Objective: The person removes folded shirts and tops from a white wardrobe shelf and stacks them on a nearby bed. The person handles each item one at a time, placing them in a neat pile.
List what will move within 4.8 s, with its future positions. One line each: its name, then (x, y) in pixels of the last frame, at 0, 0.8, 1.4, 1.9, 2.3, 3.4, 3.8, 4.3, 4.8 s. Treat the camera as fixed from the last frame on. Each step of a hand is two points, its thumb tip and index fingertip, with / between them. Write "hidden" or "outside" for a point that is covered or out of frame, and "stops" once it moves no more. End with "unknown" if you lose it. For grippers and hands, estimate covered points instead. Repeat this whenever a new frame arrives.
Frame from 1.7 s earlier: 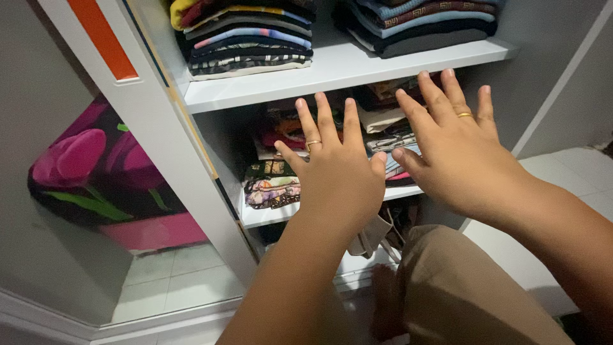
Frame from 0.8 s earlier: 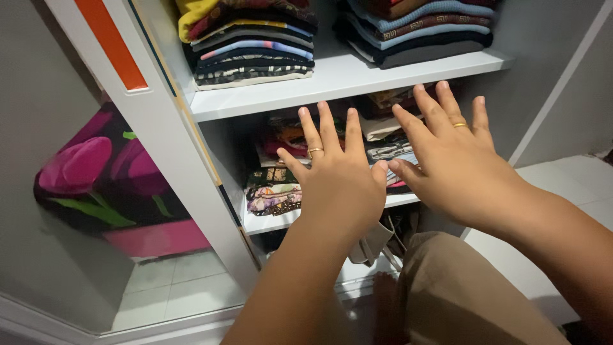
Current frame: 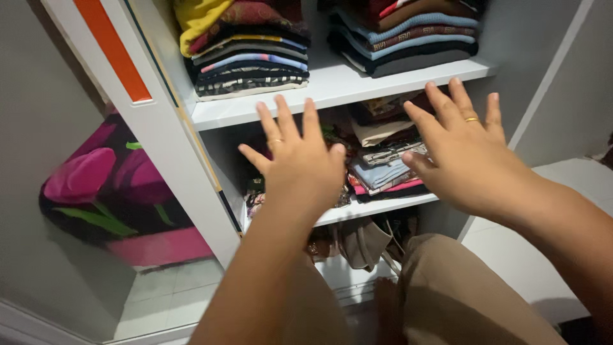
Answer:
black ribbed top: hidden outside outside outside outside outside (414, 12) (411, 37) (419, 60)
left hand: (341, 149)/(306, 100) (412, 121)/(379, 60) (439, 61)/(421, 9) outside (401, 7)/outside outside/(356, 9) (408, 10)/(421, 23) (385, 23)/(362, 35) outside/(359, 46)
right hand: (405, 158)/(412, 102) (431, 136)/(445, 75) (435, 88)/(445, 42) (451, 25)/outside (441, 6)/(448, 1) outside/(426, 5) outside/(440, 20) outside/(447, 19) outside

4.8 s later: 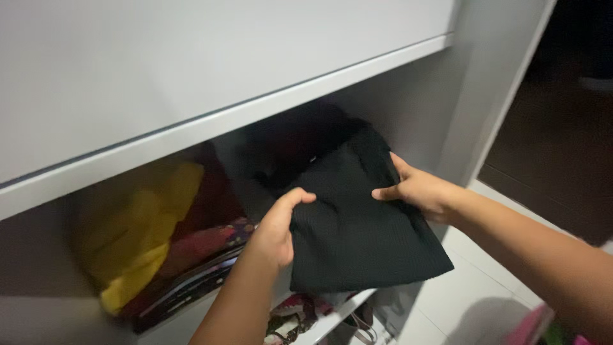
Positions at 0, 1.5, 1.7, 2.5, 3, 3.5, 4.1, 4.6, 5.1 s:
black ribbed top: (356, 211) outside outside outside outside stops
maroon zip-collar shirt: (302, 132) (302, 132) (302, 132) (302, 132) (302, 132) (302, 132) (302, 132) (302, 132) (321, 155)
left hand: (312, 195)/(304, 210) outside outside outside outside outside (439, 197)/(418, 184) (345, 200)/(337, 194) (337, 199)/(343, 201)
right hand: (372, 191)/(378, 154) outside outside outside outside outside (446, 223)/(446, 195) (356, 200)/(348, 182) (347, 184)/(345, 179)

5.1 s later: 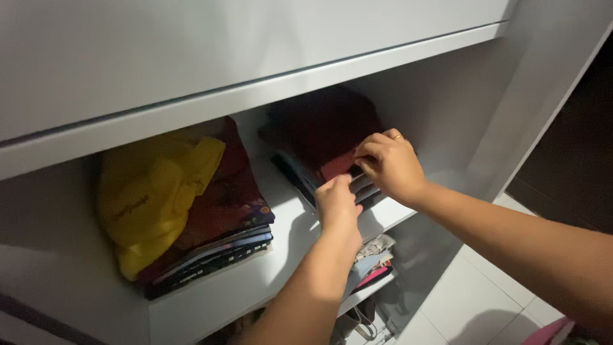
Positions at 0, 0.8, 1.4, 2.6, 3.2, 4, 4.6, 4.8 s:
maroon zip-collar shirt: (330, 134) (350, 165) (367, 225) outside outside outside hidden hidden
left hand: (347, 176)/(352, 180) (331, 203)/(333, 198) (322, 199)/(321, 203) outside outside outside/(609, 332) (463, 261)/(448, 242) (399, 232)/(396, 218)
right hand: (359, 161)/(358, 156) (387, 157)/(397, 144) (404, 213)/(408, 170) outside outside outside (500, 301)/(489, 260) (418, 259)/(414, 227)

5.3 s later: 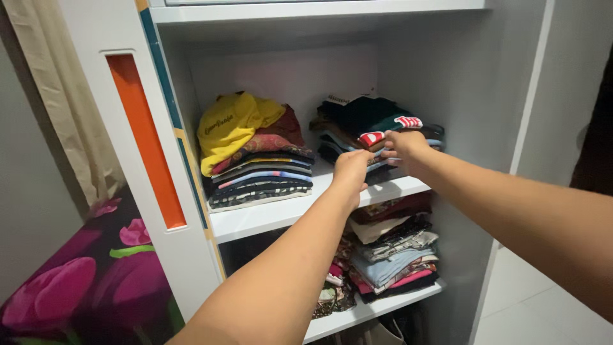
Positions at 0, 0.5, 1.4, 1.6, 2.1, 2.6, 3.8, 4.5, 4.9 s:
green and navy striped polo shirt: (372, 115) (378, 114) (395, 130) (395, 134) (394, 143) (399, 159) (563, 208) outside outside
left hand: (371, 154)/(371, 151) (374, 161)/(375, 160) (380, 151)/(380, 152) (380, 154)/(380, 154) (356, 163)/(356, 164) (357, 167)/(355, 166) (522, 164)/(530, 173) outside outside
right hand: (387, 133)/(385, 138) (402, 117)/(402, 127) (405, 147)/(403, 154) (442, 146)/(429, 153) (451, 162)/(449, 162) (437, 157)/(432, 162) (588, 203)/(586, 156) outside outside

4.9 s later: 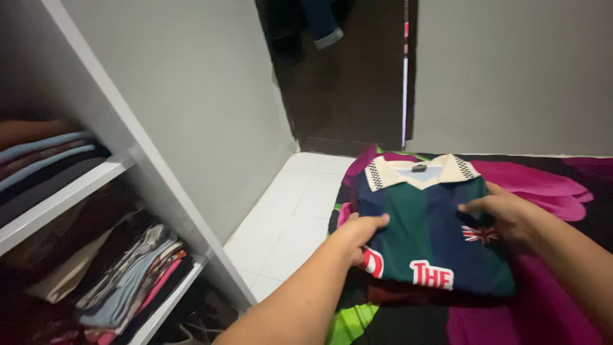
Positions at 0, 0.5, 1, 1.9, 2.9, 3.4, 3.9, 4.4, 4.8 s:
green and navy striped polo shirt: (431, 228) (431, 225) (382, 269) stops
brown knit top: (29, 131) (29, 131) (29, 131) (29, 131) outside outside outside (20, 224) (32, 238)
left hand: (384, 218)/(365, 216) (374, 233)/(358, 204) (322, 209)/(324, 208) outside outside outside outside outside outside
right hand: (462, 209)/(466, 190) (457, 187)/(462, 154) (366, 171)/(364, 153) outside outside outside outside outside/(1, 210) outside

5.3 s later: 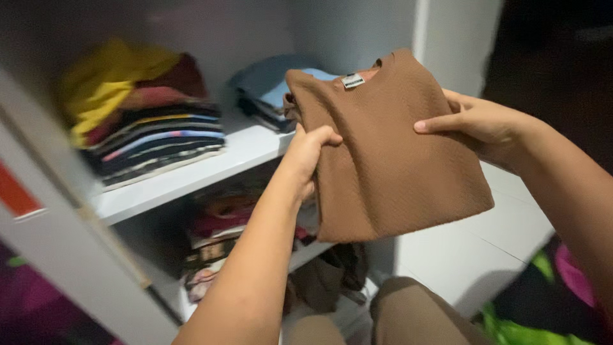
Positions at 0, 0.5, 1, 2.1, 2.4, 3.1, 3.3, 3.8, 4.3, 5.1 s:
brown knit top: (393, 153) outside outside outside outside outside outside hidden hidden hidden
light blue ribbed sweater: (268, 81) (268, 81) (268, 81) (268, 81) (268, 81) (268, 81) (268, 81) (268, 81) (268, 81) (265, 67)
left hand: (337, 135)/(328, 114) (552, 190)/(534, 151) outside (612, 203)/(582, 203) outside/(590, 252) (583, 246)/(578, 254) (520, 182)/(515, 187) (337, 100)/(340, 110) (274, 100)/(278, 108) (263, 87)/(285, 101)
right hand: (411, 128)/(415, 97) outside outside outside outside outside (544, 193)/(551, 166) (355, 123)/(357, 98) (295, 96)/(292, 81) (289, 73)/(287, 72)

